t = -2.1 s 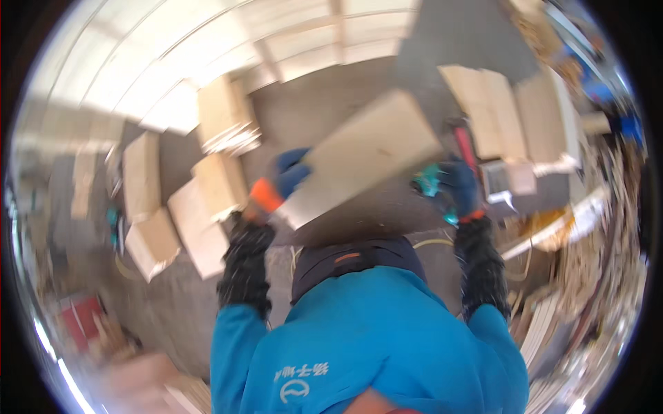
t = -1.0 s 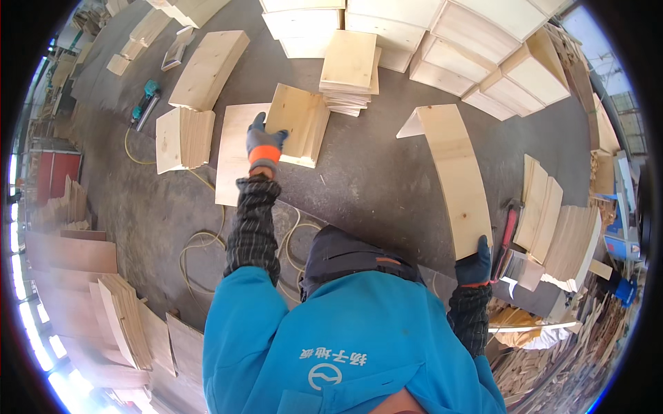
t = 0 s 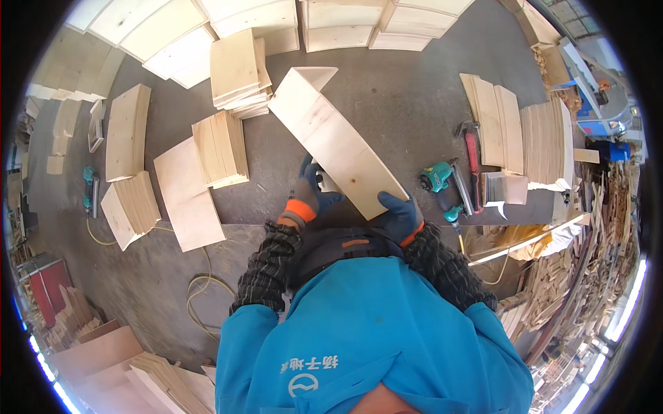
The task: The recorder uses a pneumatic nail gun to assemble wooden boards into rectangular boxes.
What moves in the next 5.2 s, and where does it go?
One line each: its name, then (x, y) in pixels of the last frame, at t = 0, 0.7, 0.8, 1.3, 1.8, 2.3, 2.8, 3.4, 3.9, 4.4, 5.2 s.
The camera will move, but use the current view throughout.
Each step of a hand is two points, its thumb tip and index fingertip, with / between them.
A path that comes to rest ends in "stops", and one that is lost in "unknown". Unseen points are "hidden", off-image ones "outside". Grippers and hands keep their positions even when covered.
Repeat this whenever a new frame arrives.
long wooden board with attached end panel: (334, 140) (358, 114) (350, 117) (345, 120) (342, 111) (344, 113) stops
short wooden end panel: (328, 182) (342, 179) (340, 185) (336, 194) hidden hidden hidden hidden hidden hidden hidden
left hand: (346, 191)/(332, 161) (343, 182)/(339, 179) (340, 185)/(339, 180) (342, 195)/(339, 180) (340, 187)/(342, 177) (339, 192)/(332, 177) (334, 189)/(333, 181) (336, 190)/(338, 181) (338, 191)/(338, 182) (352, 155)/(342, 142) (350, 153)/(351, 149)
right hand: (386, 193)/(374, 179) (396, 168)/(389, 160) (385, 168)/(381, 167) (373, 178)/(372, 183) (375, 172)/(374, 176) (387, 185)/(390, 172) (388, 186)/(386, 177) (386, 182)/(385, 173) (383, 175)/(391, 181) (383, 175)/(390, 180) (440, 204)/(457, 182)

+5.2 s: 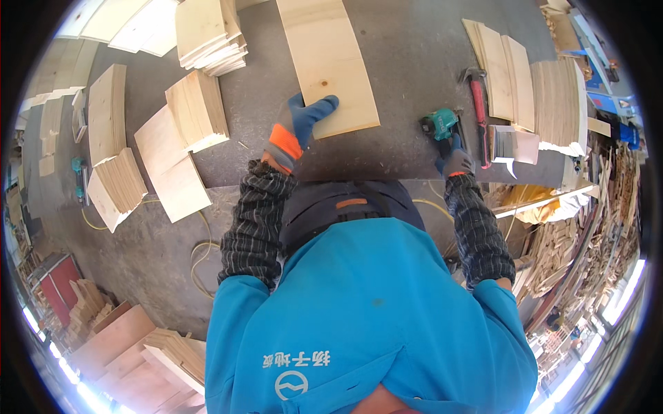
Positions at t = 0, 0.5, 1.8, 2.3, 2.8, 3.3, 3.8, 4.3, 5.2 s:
teal pneumatic nail gun: (444, 132) (457, 141) (431, 150) (430, 154) (397, 155) (372, 153) (371, 154) (377, 155) (389, 154)
left hand: (336, 98)/(338, 94) (338, 100)/(344, 94) (343, 101)/(349, 98) (326, 148)/(316, 118) (327, 142)/(324, 126) stops
right hand: (444, 158)/(462, 134) (455, 185)/(450, 182) (429, 197)/(427, 183) (430, 200)/(431, 194) (403, 202)/(407, 197) (384, 198)/(385, 183) (384, 200)/(386, 185) (390, 200)/(388, 181) (397, 200)/(393, 181)

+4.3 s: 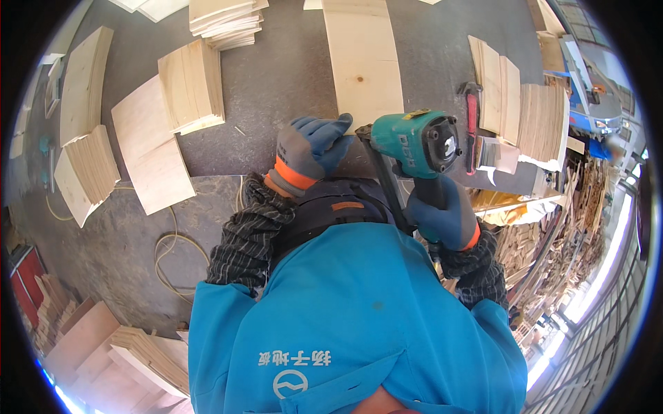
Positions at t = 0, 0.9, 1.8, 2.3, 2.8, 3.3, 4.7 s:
long wooden board with attached end panel: (364, 56) (363, 56) (363, 57) (362, 56) (363, 56) (363, 56) (376, 36)
teal pneumatic nail gun: (411, 159) (422, 159) (426, 159) (445, 162) (436, 161) (477, 167) (546, 230)
left hand: (350, 139)/(351, 120) (349, 138)/(350, 120) (347, 140)/(349, 121) (346, 139)/(348, 123) (348, 139)/(347, 123) (346, 140)/(345, 124) (469, 225)/(470, 213)
right hand: (416, 203)/(410, 184) (422, 203)/(414, 184) (425, 202)/(418, 181) (440, 202)/(433, 187) (435, 201)/(427, 179) (473, 199)/(462, 168) (543, 246)/(542, 218)

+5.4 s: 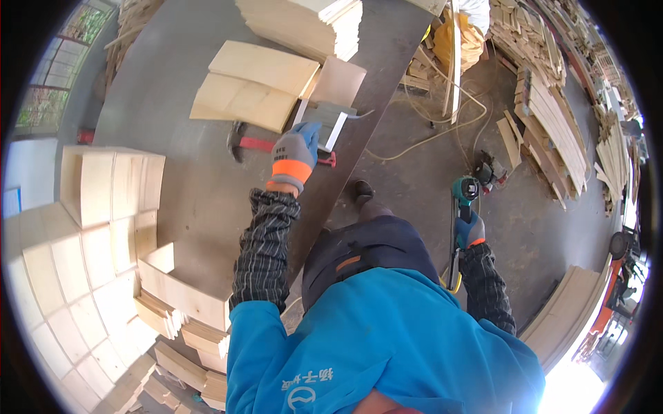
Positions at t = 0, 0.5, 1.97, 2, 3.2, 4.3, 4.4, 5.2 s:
teal pneumatic nail gun: (463, 207) (464, 224) (435, 267) (437, 265) (447, 253) (444, 256) stops
left hand: (316, 134)/(318, 125) (336, 116)/(328, 114) (329, 112)/(320, 105) (329, 112)/(321, 105) (339, 104)/(336, 99) (343, 90)/(340, 89) (345, 88)/(340, 89) (332, 91)/(331, 89)
right hand: (460, 219)/(460, 215) (455, 235)/(456, 231) (423, 280)/(424, 282) (424, 278)/(424, 281) (435, 269)/(436, 270) (431, 270)/(431, 272) stops

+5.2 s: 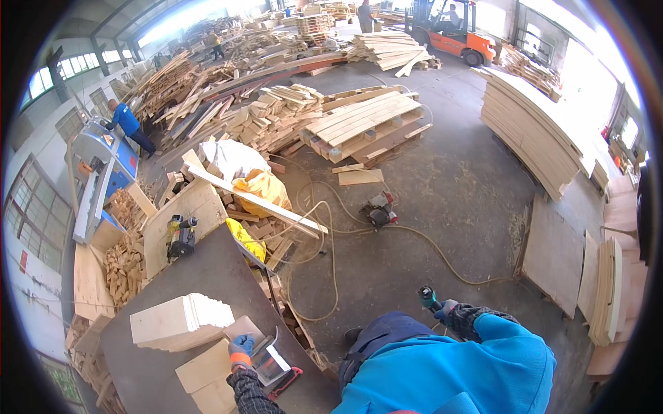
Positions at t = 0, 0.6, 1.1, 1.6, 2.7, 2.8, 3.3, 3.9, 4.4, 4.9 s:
teal pneumatic nail gun: (430, 299) (420, 283) (361, 242) (300, 261) (284, 293) (286, 293) (292, 293) (292, 304) (294, 293) (301, 301)
strip of metal nails: (229, 337) (226, 342) (250, 369) (242, 362) (260, 328) (261, 328) (272, 319) hidden hidden hidden
left hand: (254, 336)/(252, 335) (235, 342)/(229, 335) (256, 362)/(268, 359) (248, 362)/(251, 352) (258, 321)/(255, 313) (260, 321)/(256, 312) (266, 306)/(266, 300) (253, 318)/(279, 310) (309, 395)/(279, 370) (352, 409)/(319, 389)
right hand: (437, 316)/(440, 314) (428, 302)/(429, 299) (371, 264)/(363, 255) (322, 274)/(292, 268) (314, 301)/(279, 302) (313, 301)/(279, 302) (320, 294)/(284, 299) (314, 304)/(285, 309) (314, 294)/(285, 297) (320, 301)/(292, 303)

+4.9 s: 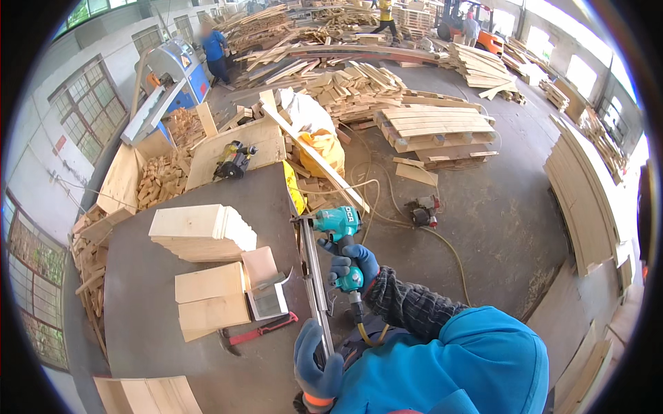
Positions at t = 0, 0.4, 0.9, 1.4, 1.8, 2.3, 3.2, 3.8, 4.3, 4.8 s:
teal pneumatic nail gun: (334, 242) (325, 276) (343, 276) (346, 319) (309, 406) outside outside (303, 394) (287, 351) (282, 358)
left hand: (339, 358)/(316, 328) (310, 351)/(291, 333) (339, 391)/(321, 389) outside outside outside outside outside outside outside
right hand: (351, 249)/(324, 242) (340, 286)/(336, 290) (359, 274)/(355, 281) (359, 320)/(361, 322) (335, 412)/(332, 406) outside outside (325, 402)/(316, 393) (304, 348)/(279, 342) (302, 360)/(276, 347)

